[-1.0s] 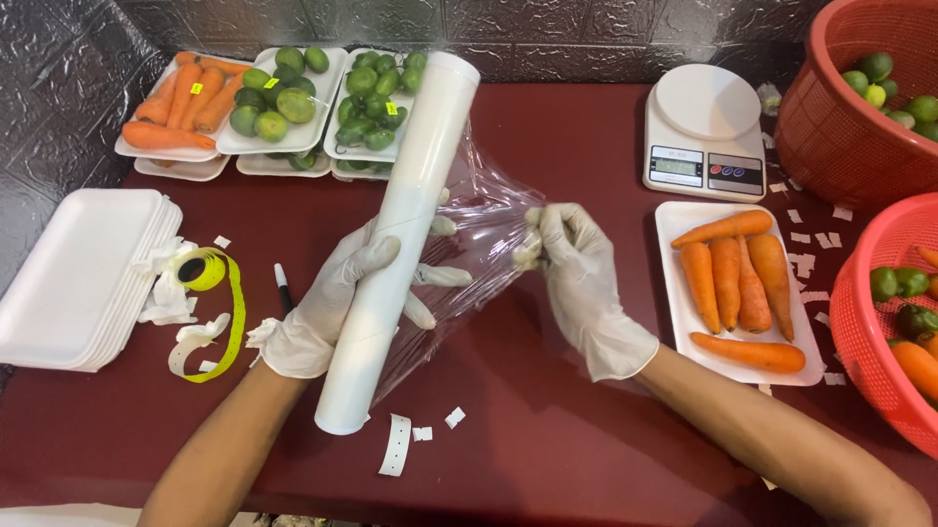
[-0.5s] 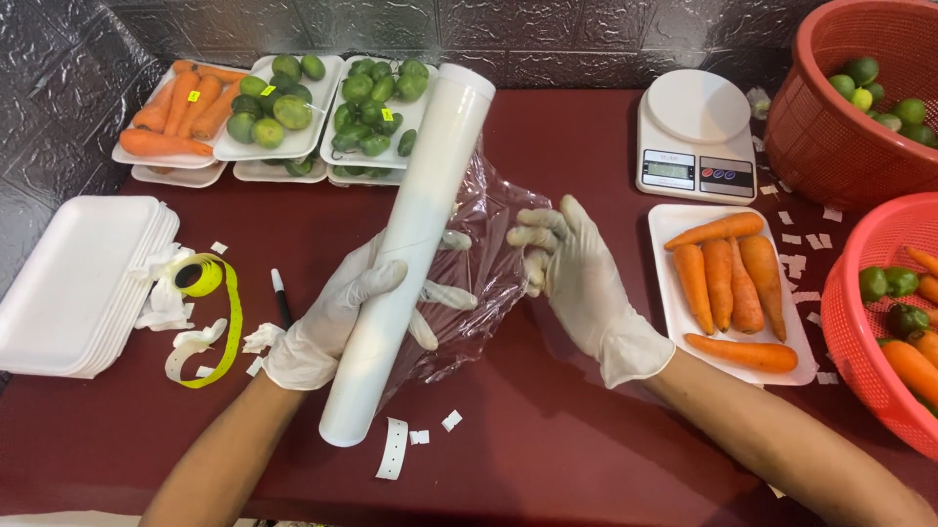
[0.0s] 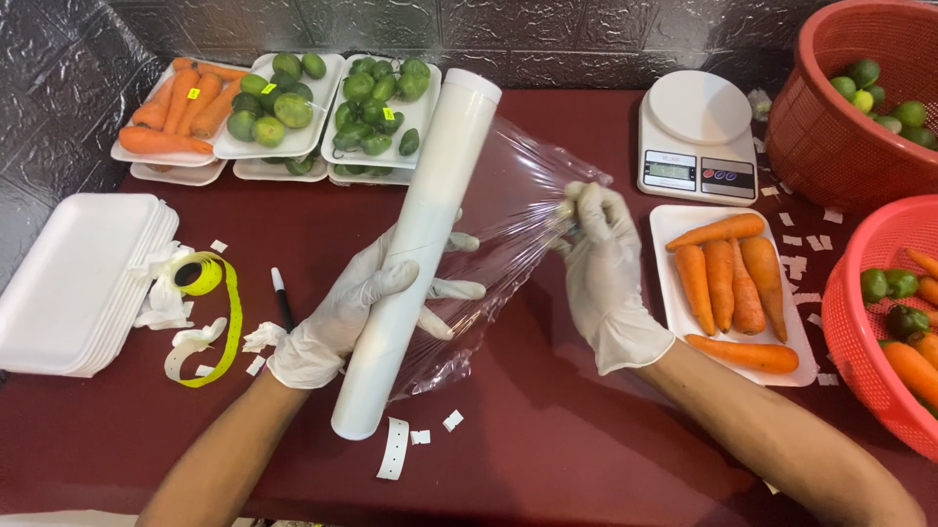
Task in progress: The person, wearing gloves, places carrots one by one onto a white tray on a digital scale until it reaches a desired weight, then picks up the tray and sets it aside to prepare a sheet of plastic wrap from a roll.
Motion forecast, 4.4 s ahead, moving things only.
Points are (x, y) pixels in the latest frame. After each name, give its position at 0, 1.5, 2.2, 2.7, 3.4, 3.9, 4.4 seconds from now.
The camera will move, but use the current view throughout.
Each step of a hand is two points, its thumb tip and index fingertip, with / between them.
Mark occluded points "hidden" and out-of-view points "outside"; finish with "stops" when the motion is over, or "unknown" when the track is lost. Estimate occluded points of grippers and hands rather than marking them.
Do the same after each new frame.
white roll of plastic wrap: (416, 255) (426, 251) (419, 233) (432, 252) (439, 286) (428, 291) (425, 301)
left hand: (440, 267)/(466, 217) (466, 315)/(447, 244) (446, 302)/(447, 233) (464, 326)/(458, 260) (450, 279)/(411, 226) (447, 280)/(405, 229) (446, 290)/(402, 236)
right hand: (590, 185)/(574, 189) (668, 121)/(639, 125) (751, 103)/(722, 120) (850, 108)/(823, 129) (632, 169)/(625, 175) (582, 194)/(596, 195) (573, 203)/(590, 184)

